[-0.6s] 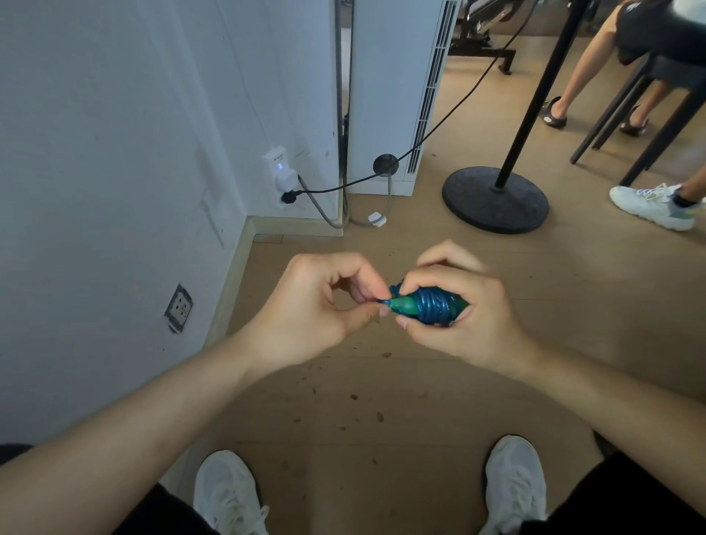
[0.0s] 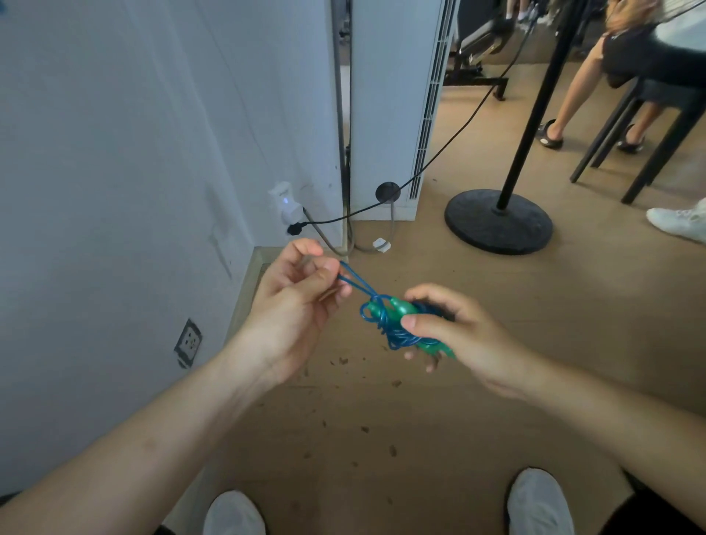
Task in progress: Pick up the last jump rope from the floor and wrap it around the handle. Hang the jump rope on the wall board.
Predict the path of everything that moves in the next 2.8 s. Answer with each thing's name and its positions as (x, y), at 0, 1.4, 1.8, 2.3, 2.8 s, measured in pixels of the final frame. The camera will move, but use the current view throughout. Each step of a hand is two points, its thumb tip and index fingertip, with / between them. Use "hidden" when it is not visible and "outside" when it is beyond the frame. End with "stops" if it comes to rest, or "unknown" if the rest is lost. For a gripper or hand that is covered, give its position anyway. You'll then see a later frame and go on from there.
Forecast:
blue jump rope with green handles: (404, 324) (69, 8) hidden hidden hidden
left hand: (338, 268)/(326, 257) outside unknown
right hand: (402, 324)/(398, 312) outside unknown

